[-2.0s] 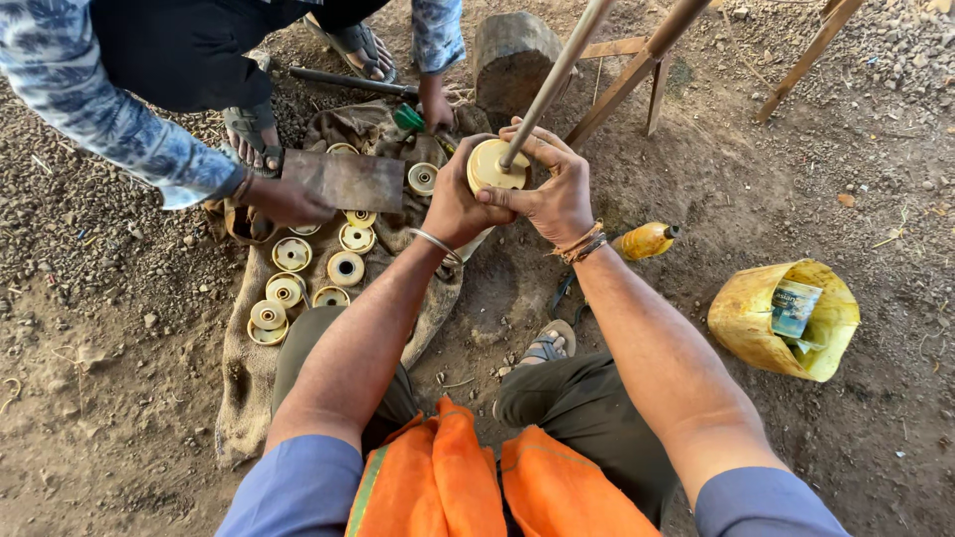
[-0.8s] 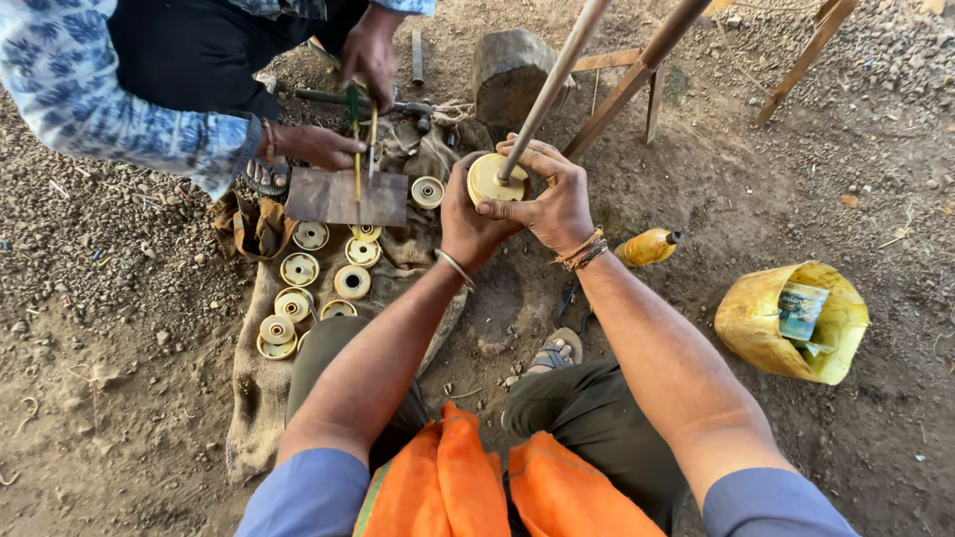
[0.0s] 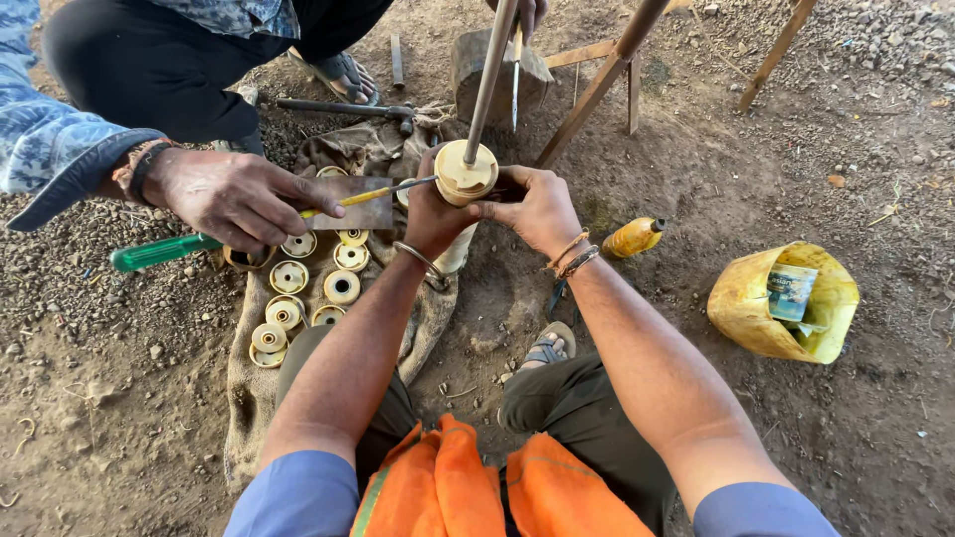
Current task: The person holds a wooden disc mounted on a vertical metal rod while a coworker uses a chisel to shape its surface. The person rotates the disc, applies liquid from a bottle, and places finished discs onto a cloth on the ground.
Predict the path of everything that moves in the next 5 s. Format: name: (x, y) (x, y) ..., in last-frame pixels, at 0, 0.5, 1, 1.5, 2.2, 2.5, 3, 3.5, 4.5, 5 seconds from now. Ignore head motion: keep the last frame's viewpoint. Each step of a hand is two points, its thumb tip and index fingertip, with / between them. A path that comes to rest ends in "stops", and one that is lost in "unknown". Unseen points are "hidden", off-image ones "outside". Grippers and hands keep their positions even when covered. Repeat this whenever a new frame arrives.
thin cream impeller disc: (466, 169) (468, 168) (474, 167) (466, 168) (469, 172) (469, 172) (466, 170) (470, 173) (474, 148) (474, 155)
right hand: (474, 214)/(487, 181) (473, 215)/(488, 186) (478, 211)/(492, 182) (470, 213)/(485, 182) (471, 216)/(487, 184) (464, 216)/(485, 166) (464, 218)/(488, 166) (460, 213)/(510, 112) (449, 186)/(478, 129) (445, 173)/(470, 132)

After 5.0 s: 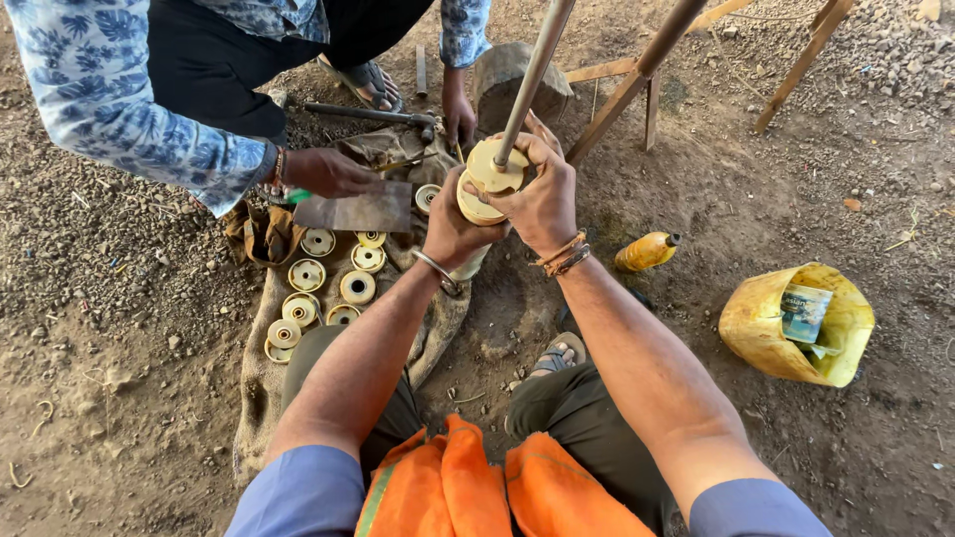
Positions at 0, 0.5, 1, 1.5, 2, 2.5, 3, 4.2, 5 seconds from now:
stack of cream discs on a metal rod: (479, 207) (484, 204) (478, 201) (482, 196) (491, 205) (487, 204) (490, 206) (481, 195) (488, 231)
thin cream impeller disc: (497, 166) (516, 111) (510, 104) (524, 104) (535, 124) (534, 97) (567, 41) hidden hidden
round cream housing disc: (483, 197) (487, 191) (481, 187) (487, 185) (500, 185) (531, 118) (574, 69) hidden (414, 332)
left hand: (509, 224)/(485, 167) (511, 225)/(479, 168) (500, 216)/(471, 175) (506, 218)/(479, 162) (508, 235)/(491, 169) (507, 237)/(487, 176) (510, 237)/(492, 179) (506, 221)/(484, 169) (540, 234)/(507, 190)
right hand: (468, 181)/(495, 144) (475, 213)/(522, 119) (454, 226)/(487, 162) (454, 214)/(480, 156) (475, 223)/(491, 154) (491, 142)/(564, 46) (508, 82)/(570, 14) outside (384, 331)/(395, 332)

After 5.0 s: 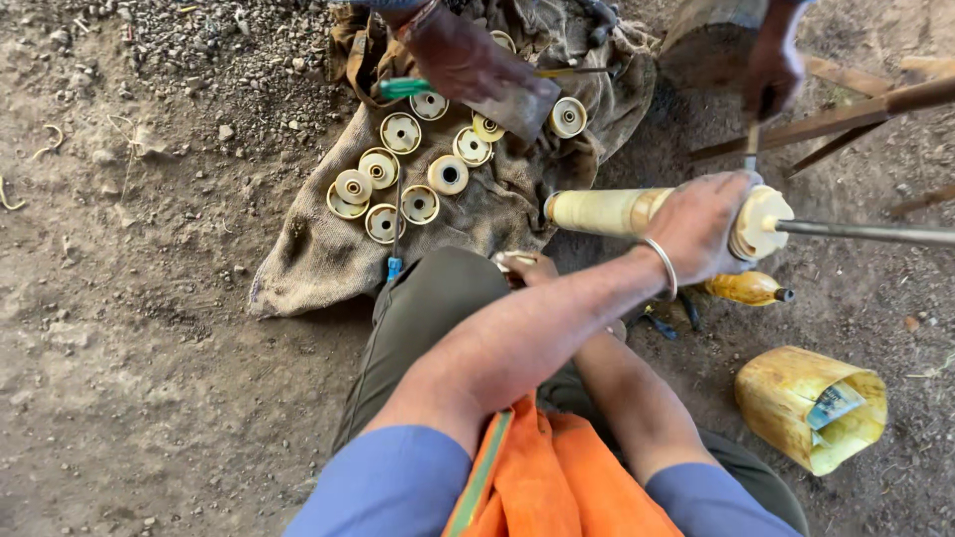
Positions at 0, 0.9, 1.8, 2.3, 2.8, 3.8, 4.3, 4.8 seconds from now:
stack of cream discs on a metal rod: (694, 218) (731, 214) (728, 203) (714, 184) (720, 191) (727, 210) stops
round cream housing disc: (515, 264) hidden hidden (584, 172) stops
left hand: (756, 258)/(761, 189) (762, 260)/(771, 176) (743, 246)/(755, 165) (728, 227)/(737, 146) (733, 235)/(742, 159) (728, 248)/(743, 170) stops
right hand: (487, 248)/(489, 250) (456, 179)/(480, 184) (621, 278)/(643, 256) (735, 267)/(767, 235) (737, 272)/(761, 245) (734, 265)/(749, 244) (742, 255)/(752, 243) (744, 251)/(755, 237)

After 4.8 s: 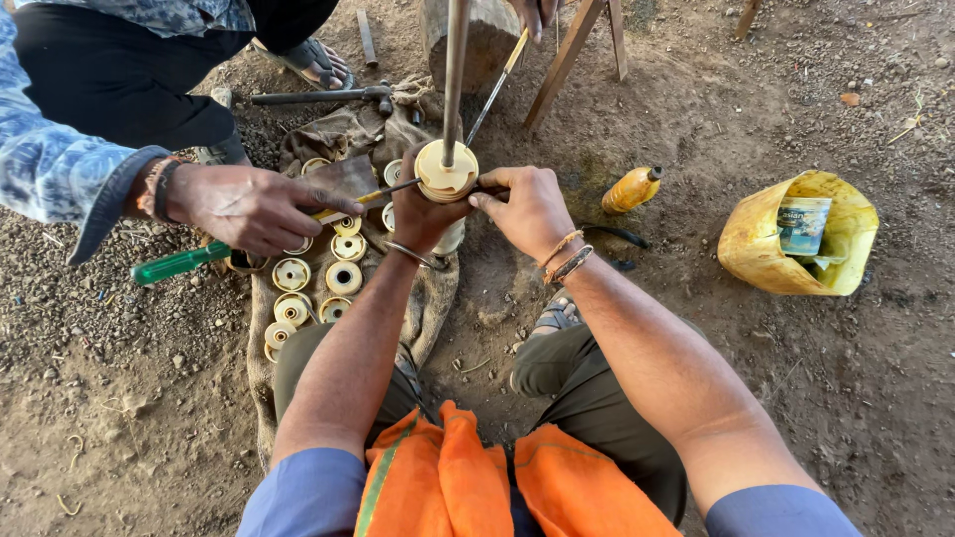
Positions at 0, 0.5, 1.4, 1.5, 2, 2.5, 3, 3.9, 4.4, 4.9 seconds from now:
stack of cream discs on a metal rod: (446, 176) (448, 184) (448, 179) (448, 179) (445, 179) (435, 186) (421, 163) (556, 213) (566, 221) (565, 218)
yellow plastic bottle: (630, 191) (630, 191) (630, 191) (630, 191) (630, 191) (630, 191) (625, 184) (795, 258) (756, 260) (748, 250)
left hand: (480, 195)/(441, 146) (481, 204)/(446, 152) (480, 200)/(447, 149) (479, 199)/(446, 149) (480, 204)/(440, 149) (466, 210)/(437, 162) (448, 182)/(416, 134) (622, 215)/(602, 162) (635, 217)/(623, 166) (640, 213)/(624, 159)
right hand: (472, 197)/(477, 182) (475, 199)/(480, 190) (475, 194)/(481, 183) (475, 193)/(480, 183) (508, 192)/(516, 181) (608, 228)/(645, 212) (603, 178)/(642, 159) (771, 258)/(824, 219) (719, 269)/(772, 236) (706, 247)/(758, 211)

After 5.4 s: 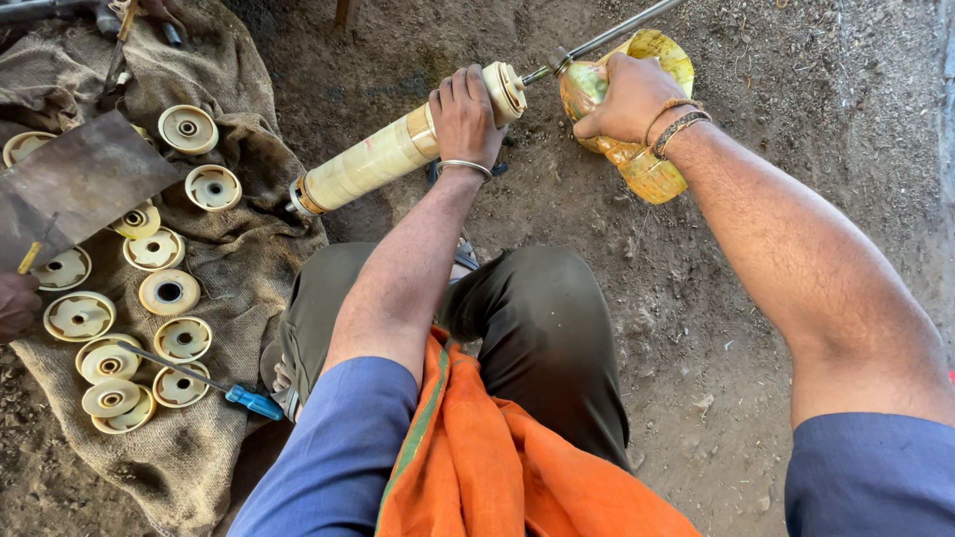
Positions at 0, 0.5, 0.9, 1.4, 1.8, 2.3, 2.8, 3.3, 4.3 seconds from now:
stack of cream discs on a metal rod: (427, 133) (427, 129) (427, 126) (425, 127) (422, 124) (409, 93) (415, 86) stops
yellow plastic bottle: (619, 127) (612, 126) (610, 126) (605, 126) (598, 121) (582, 117) (582, 92) (591, 86) (595, 84)
left hand: (508, 111)/(477, 45) (507, 108)/(474, 39) (508, 112)/(474, 40) (505, 115)/(472, 37) (507, 118)/(463, 33) (468, 112)/(455, 38) (448, 101)/(458, 41) (445, 99)/(457, 44) (444, 97)/(452, 53)
right hand: (580, 134)/(614, 79) (571, 129)/(608, 78) (568, 131)/(605, 81) (563, 134)/(600, 82) (557, 124)/(594, 75) (551, 127)/(583, 75) (542, 100)/(573, 28) (545, 95)/(576, 28) (546, 98)/(562, 26)

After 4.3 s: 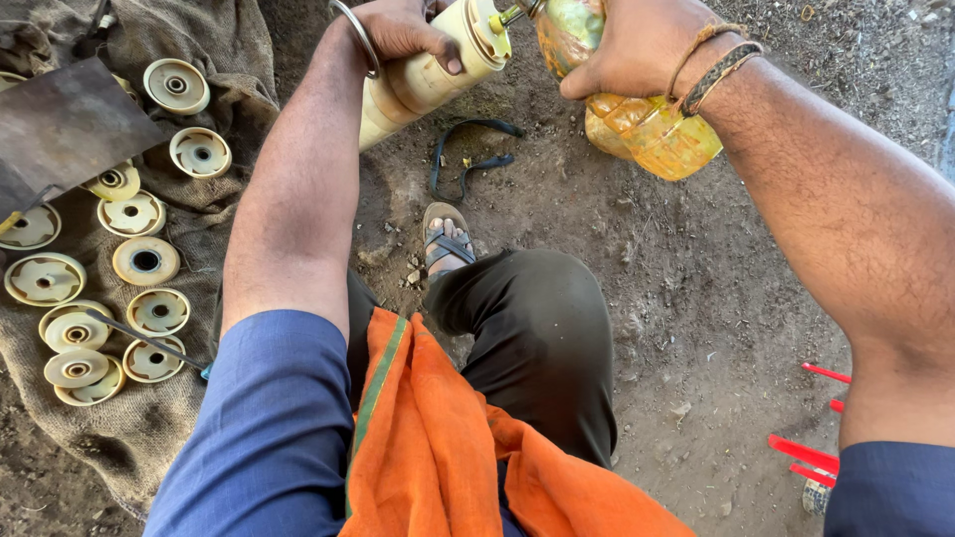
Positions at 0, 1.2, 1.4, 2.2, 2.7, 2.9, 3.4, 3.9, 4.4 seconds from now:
stack of cream discs on a metal rod: (436, 67) (405, 27) (374, 28) (321, 96) (257, 121) (237, 122) (213, 76) (205, 29) (232, 37)
yellow plastic bottle: (627, 87) (555, 170) (555, 193) (569, 242) stops
left hand: (460, 80)/(472, 33) (443, 57)/outside (414, 52)/outside (384, 115)/(277, 44) (299, 142)/(184, 79) (296, 160)/(184, 88) (275, 102)/(162, 33) (272, 75)/(152, 2) (268, 59)/outside
right hand: (569, 94)/(594, 16) (535, 162)/(577, 132) (529, 184)/(569, 166) (486, 159)/(482, 125) (266, 183)/(252, 68) (250, 186)/(235, 71) (240, 124)/(238, 27) (215, 79)/outside (190, 65)/outside

